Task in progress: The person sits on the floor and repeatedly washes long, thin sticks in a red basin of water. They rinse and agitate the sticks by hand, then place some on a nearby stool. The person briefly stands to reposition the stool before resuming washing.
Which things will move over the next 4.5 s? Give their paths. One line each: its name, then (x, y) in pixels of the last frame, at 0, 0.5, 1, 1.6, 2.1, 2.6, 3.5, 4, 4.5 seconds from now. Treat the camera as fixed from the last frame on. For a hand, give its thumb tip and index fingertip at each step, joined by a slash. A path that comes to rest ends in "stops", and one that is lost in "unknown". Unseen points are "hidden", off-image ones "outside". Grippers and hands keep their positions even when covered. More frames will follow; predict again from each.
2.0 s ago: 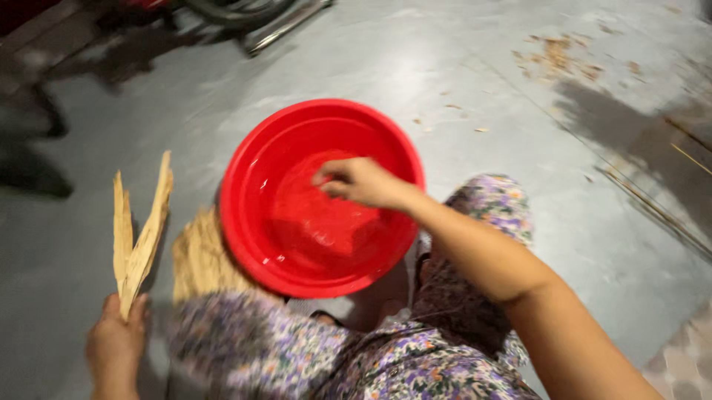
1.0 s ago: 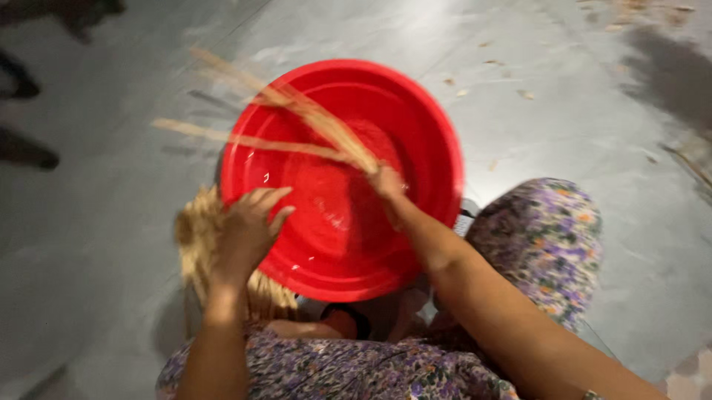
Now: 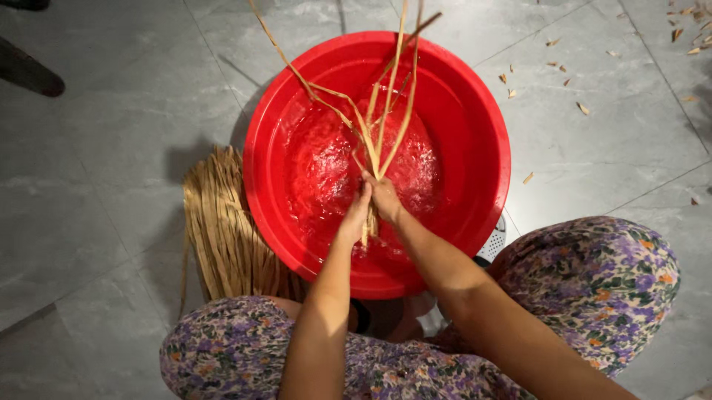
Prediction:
small bunch of long straw-coloured strips: (376, 150) (414, 144) (370, 158) (357, 150) (385, 161) (353, 134) (342, 129) (383, 132) (386, 128)
left hand: (371, 178)/(381, 192) (382, 223)/(370, 220) (332, 208)/(331, 208) (318, 211)/(324, 198) (395, 229)/(391, 232) (341, 191)/(340, 180) (396, 198)/(398, 198) (403, 203)/(395, 199) (378, 176)/(391, 175)
right hand: (364, 170)/(359, 181) (405, 148)/(395, 146) (368, 167)/(349, 172) (450, 152)/(420, 148) (370, 182)/(367, 184) (411, 158)/(407, 155) (378, 198)/(370, 196) (389, 138)/(380, 144) (376, 168)/(376, 171)

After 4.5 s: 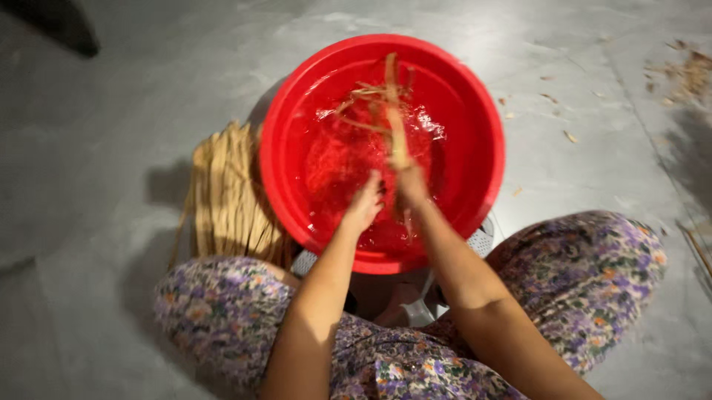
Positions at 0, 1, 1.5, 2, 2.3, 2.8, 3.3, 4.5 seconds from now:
small bunch of long straw-coloured strips: (394, 128) (339, 133) (308, 136) (362, 128) (416, 160) (352, 131) (347, 154) (411, 157)
left hand: (382, 168)/(393, 172) (360, 153)/(368, 153) (329, 144)/(332, 144) (376, 184)/(371, 195) (391, 216)/(385, 214) (348, 144)/(359, 143) (351, 144)/(371, 154) (404, 183)/(408, 181)
right hand: (381, 163)/(379, 166) (358, 155)/(371, 136) (371, 160)/(354, 163) (359, 157)/(355, 159) (419, 138)/(411, 132) (361, 144)/(362, 141) (365, 161)/(363, 146) (423, 125)/(412, 137)

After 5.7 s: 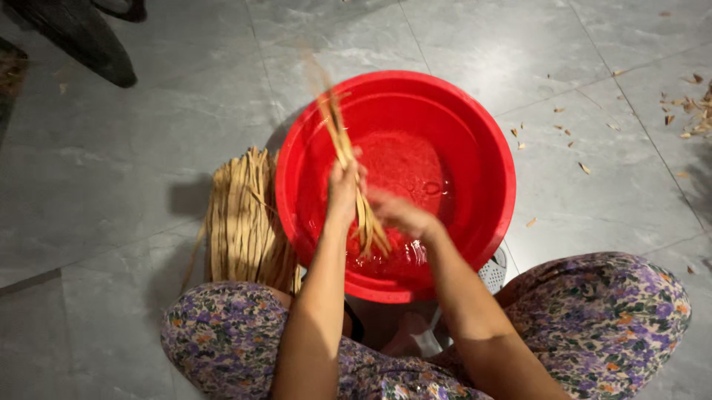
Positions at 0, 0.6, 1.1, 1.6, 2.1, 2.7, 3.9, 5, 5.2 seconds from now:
small bunch of long straw-coloured strips: (347, 161) (421, 177) (434, 170) (406, 154) (373, 163) (373, 163) (412, 210) (357, 155) (381, 168)
left hand: (354, 159)/(362, 151) (381, 199)/(366, 204) (397, 213)/(394, 215) (394, 191)/(397, 204) (388, 192)/(406, 185) (377, 189)/(385, 198) (368, 239)/(375, 229) (336, 213)/(338, 217) (373, 235)/(373, 247)
right hand: (381, 203)/(364, 196) (401, 200)/(401, 198) (408, 199)/(404, 199) (393, 165)/(383, 173) (391, 181)/(383, 181) (375, 180)/(373, 185) (463, 167)/(452, 164) (412, 175)/(382, 182) (356, 194)/(349, 194)

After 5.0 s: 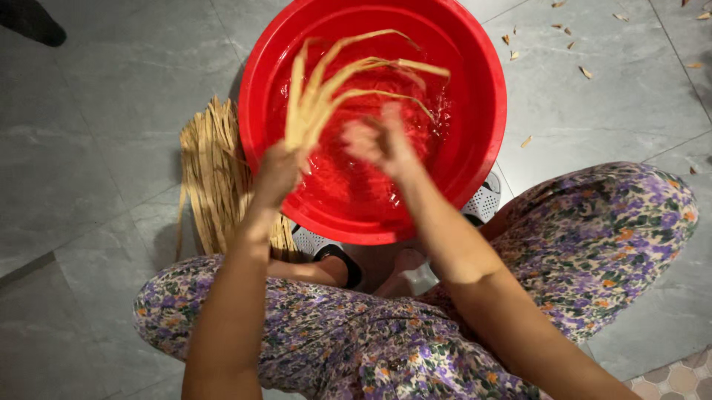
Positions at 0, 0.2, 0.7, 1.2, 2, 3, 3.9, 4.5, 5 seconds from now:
small bunch of long straw-coloured strips: (328, 91) (358, 103) (343, 97) (358, 97) (369, 113) (412, 144) (429, 132) (403, 131) (329, 80)
left hand: (314, 160)/(317, 164) (359, 178)/(361, 190) (302, 155)/(307, 147) (350, 169)/(345, 166) (393, 173)/(388, 172) (377, 195)/(380, 191) (381, 173)/(390, 172) (375, 185)/(376, 188) (300, 146)/(296, 147)
right hand: (392, 107)/(362, 119) (335, 136)/(328, 138) (451, 101)/(424, 101) (357, 155)/(351, 141) (372, 135)/(361, 139) (424, 107)/(413, 105) (459, 88)/(437, 90) (395, 102)/(383, 111) (405, 134)/(413, 123)

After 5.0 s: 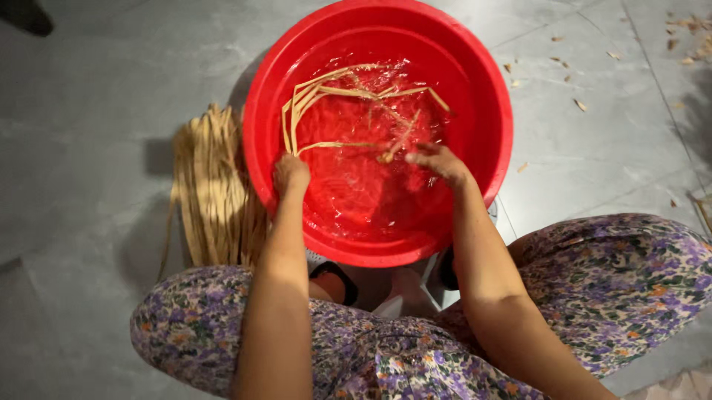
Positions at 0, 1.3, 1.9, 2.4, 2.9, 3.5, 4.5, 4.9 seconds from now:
small bunch of long straw-coloured strips: (328, 91) (321, 122) (318, 169) (309, 155) (309, 155) (309, 155) hidden hidden
left hand: (298, 157)/(294, 157) (371, 197)/(367, 196) (388, 217)/(379, 213) (395, 110)/(384, 105) (466, 86)/(463, 54) outside outside outside
right hand: (407, 152)/(414, 141) (452, 161)/(455, 107) (431, 183)/(424, 144) (405, 171)/(429, 137) (622, 160)/(647, 135) outside outside outside

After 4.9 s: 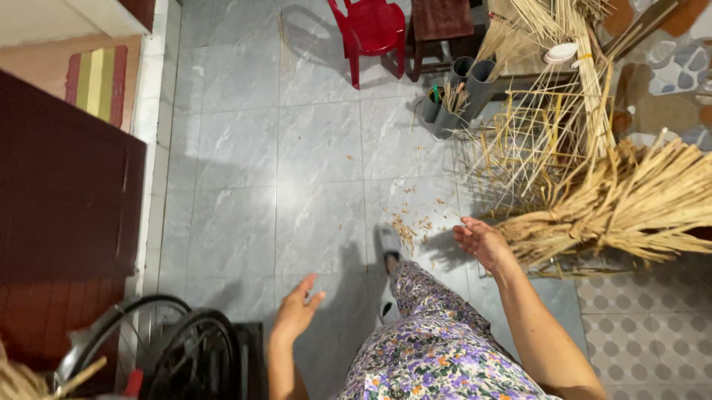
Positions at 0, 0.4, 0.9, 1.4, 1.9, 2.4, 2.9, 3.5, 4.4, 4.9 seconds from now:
square brown wooden stool: (441, 24) (441, 24) (441, 24) (441, 24) (441, 24) (445, 30) (440, 6) outside (417, 145) (372, 271)
red plastic chair: (370, 24) (370, 24) (370, 24) (370, 24) (370, 24) (349, 32) (339, 35) (338, 22) (364, 36) hidden
left hand: (321, 292)/(311, 273) (316, 198)/(311, 184) (306, 128)/(306, 122) (318, 55)/(322, 51) (330, 54)/(329, 55) (308, 55)/(307, 62) (297, 48)/(294, 55) (319, 44)/(319, 46) (390, 64)/(400, 69) (424, 144)/(432, 152)
right hand: (470, 221)/(464, 219) (446, 153)/(441, 153) (402, 72)/(398, 76) (402, 40)/(397, 48) (425, 45)/(422, 60) (437, 51)/(433, 63) (433, 23)/(433, 37) outside/(426, 11) (371, 161)/(375, 173) (329, 261)/(332, 267)

